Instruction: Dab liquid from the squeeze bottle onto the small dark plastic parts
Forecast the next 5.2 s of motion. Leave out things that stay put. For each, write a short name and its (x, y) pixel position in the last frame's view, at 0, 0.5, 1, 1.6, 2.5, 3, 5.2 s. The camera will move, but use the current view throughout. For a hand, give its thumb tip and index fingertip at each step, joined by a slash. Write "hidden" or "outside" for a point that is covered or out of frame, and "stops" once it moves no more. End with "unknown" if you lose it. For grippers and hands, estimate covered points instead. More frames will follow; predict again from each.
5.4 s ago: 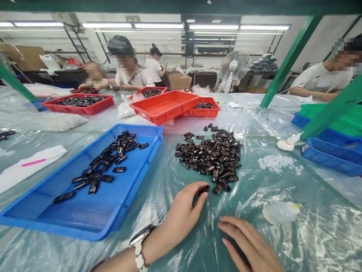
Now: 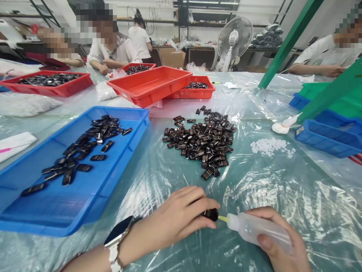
translucent squeeze bottle with yellow nozzle: (259, 230) (258, 228) (258, 226) (258, 223) (258, 225) (259, 225) (260, 191)
small dark plastic part: (210, 215) (209, 211) (210, 207) (209, 199) (210, 202) (211, 203) (195, 179)
left hand: (216, 225)/(218, 210) (214, 221)/(218, 206) (212, 215)/(220, 202) (206, 203)/(217, 191) (205, 204)/(218, 196) (206, 205)/(219, 196) (193, 182)/(199, 175)
right hand: (254, 228)/(246, 219) (254, 227)/(247, 215) (253, 224)/(247, 213) (252, 221)/(249, 211) (251, 221)/(247, 214) (252, 220)/(247, 214) (200, 217)/(196, 210)

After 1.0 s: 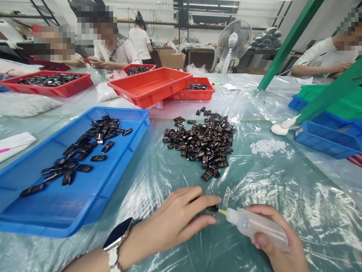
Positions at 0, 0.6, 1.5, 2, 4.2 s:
translucent squeeze bottle with yellow nozzle: (259, 227) (259, 224) (259, 225) (259, 226) (260, 192)
small dark plastic part: (211, 208) (210, 199) (211, 202) (211, 204) (196, 179)
left hand: (212, 216)/(221, 202) (206, 204)/(218, 192) (205, 205)/(219, 196) (207, 206)/(220, 197) (193, 183)/(199, 176)
right hand: (254, 225)/(247, 214) (253, 221)/(250, 211) (251, 222)/(248, 215) (253, 221)/(248, 215) (201, 218)/(197, 211)

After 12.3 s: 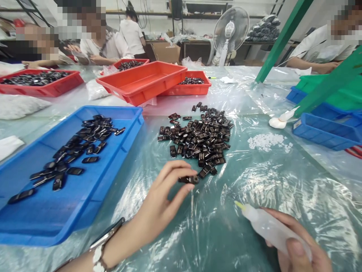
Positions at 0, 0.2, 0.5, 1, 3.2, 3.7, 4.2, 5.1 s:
translucent squeeze bottle with yellow nozzle: hidden (285, 200) (265, 184) (263, 190) (260, 182) (275, 197) (246, 222) (250, 223)
small dark plastic part: (189, 180) (179, 165) (187, 175) (195, 180) hidden hidden hidden hidden
small dark plastic part: hidden hidden hidden hidden (171, 156) (191, 196) (197, 189) (201, 195)
left hand: (189, 183)/(197, 175) (180, 170)/(186, 162) (189, 179)/(197, 170) (192, 185)/(202, 174) (171, 159)/(173, 159) (205, 198)/(195, 206) (201, 194)/(209, 188) (204, 201)/(214, 192)

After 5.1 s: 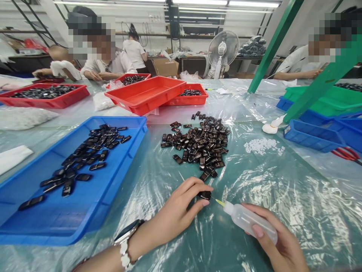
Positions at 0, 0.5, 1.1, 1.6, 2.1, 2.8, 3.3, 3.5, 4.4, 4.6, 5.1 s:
translucent squeeze bottle with yellow nozzle: (251, 221) (253, 225) (253, 225) (253, 224) (250, 220) (249, 219) (251, 220) (251, 221) (252, 221) (254, 222) (263, 179)
small dark plastic part: (204, 195) (211, 207) (213, 212) (213, 210) (212, 203) (207, 200) (209, 203) (209, 204) (209, 205) (206, 200) (185, 174)
left hand: (207, 200)/(216, 192) (214, 215)/(226, 202) (216, 219)/(227, 207) (216, 218)/(227, 204) (209, 203)/(224, 200) (207, 204)/(216, 178) (208, 207)/(220, 191) (208, 207)/(221, 195) (209, 208)/(222, 198) (205, 202)/(216, 192) (187, 177)/(194, 169)
right hand: (253, 218)/(241, 209) (252, 225)/(245, 216) (254, 228)/(247, 218) (254, 226)/(246, 219) (249, 223)/(246, 211) (249, 224)/(245, 210) (251, 224)/(246, 212) (251, 225)/(246, 213) (251, 226)/(245, 213) (254, 230)/(246, 212) (256, 188)/(256, 177)

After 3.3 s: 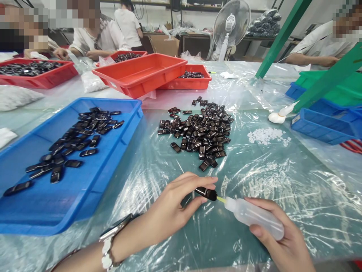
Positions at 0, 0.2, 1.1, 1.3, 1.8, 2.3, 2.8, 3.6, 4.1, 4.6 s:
translucent squeeze bottle with yellow nozzle: (255, 217) (254, 217) (255, 217) (259, 219) (267, 171) (255, 172) stops
small dark plastic part: (206, 193) (207, 194) (206, 195) (204, 190) (182, 163) (189, 171) (190, 168) (207, 187) (199, 183) (97, 146)
left hand: (205, 198)/(220, 183) (206, 198)/(221, 187) (207, 199)/(222, 190) (203, 193)/(215, 184) (184, 166)/(191, 158) (191, 175)/(198, 168) (189, 173)/(195, 163) (200, 191)/(211, 183) (168, 206)/(195, 182) (175, 152)/(171, 141)
right hand: (251, 218)/(245, 204) (250, 218)/(245, 205) (251, 219)/(244, 204) (254, 223)/(245, 203) (257, 179)/(257, 168) (208, 191)/(201, 186) (197, 190)/(187, 199) (209, 184)/(211, 189) unknown

